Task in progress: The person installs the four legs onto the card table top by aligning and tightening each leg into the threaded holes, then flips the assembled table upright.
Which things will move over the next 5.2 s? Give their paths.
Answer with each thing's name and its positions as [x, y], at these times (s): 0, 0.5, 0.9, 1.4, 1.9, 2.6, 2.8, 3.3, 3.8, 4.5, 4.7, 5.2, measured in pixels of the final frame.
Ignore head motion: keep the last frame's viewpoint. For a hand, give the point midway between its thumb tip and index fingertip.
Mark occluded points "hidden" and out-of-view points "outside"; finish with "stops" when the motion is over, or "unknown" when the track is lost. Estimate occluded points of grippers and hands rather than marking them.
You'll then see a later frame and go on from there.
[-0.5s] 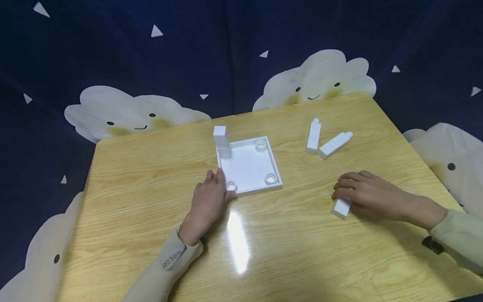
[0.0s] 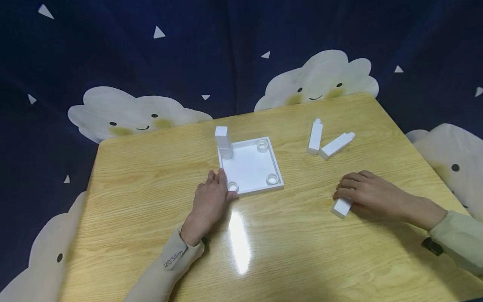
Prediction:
white square table leg: [343, 204] [336, 190] [324, 176] [304, 162] [285, 151] [271, 140] [266, 135] stops
right hand: [341, 201] [334, 188] [325, 175] [307, 161] [288, 150] [273, 141] [270, 138] [266, 133] stops

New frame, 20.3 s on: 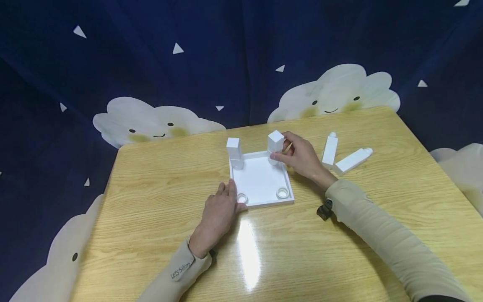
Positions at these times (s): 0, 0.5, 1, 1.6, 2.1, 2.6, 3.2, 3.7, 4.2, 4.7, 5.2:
right hand: [276, 148] [277, 148] [280, 147] [280, 148] [281, 148] [281, 148] [309, 155] [342, 156] [352, 162] stops

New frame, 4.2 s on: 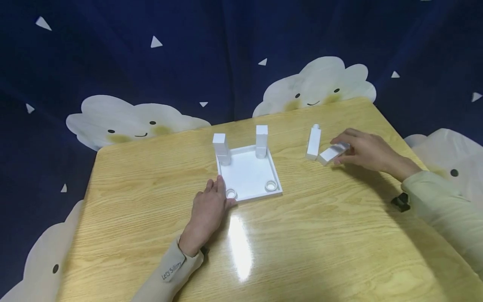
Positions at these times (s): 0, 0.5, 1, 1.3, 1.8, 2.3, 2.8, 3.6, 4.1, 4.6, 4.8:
white square table leg: [334, 152] [333, 153] [332, 154] [334, 154] [334, 152] [319, 152] [302, 156] [273, 166] [255, 171] [234, 178] [230, 179]
right hand: [335, 153] [336, 154] [335, 153] [338, 153] [338, 153] [324, 153] [309, 158] [283, 167] [265, 173] [246, 182] [242, 183]

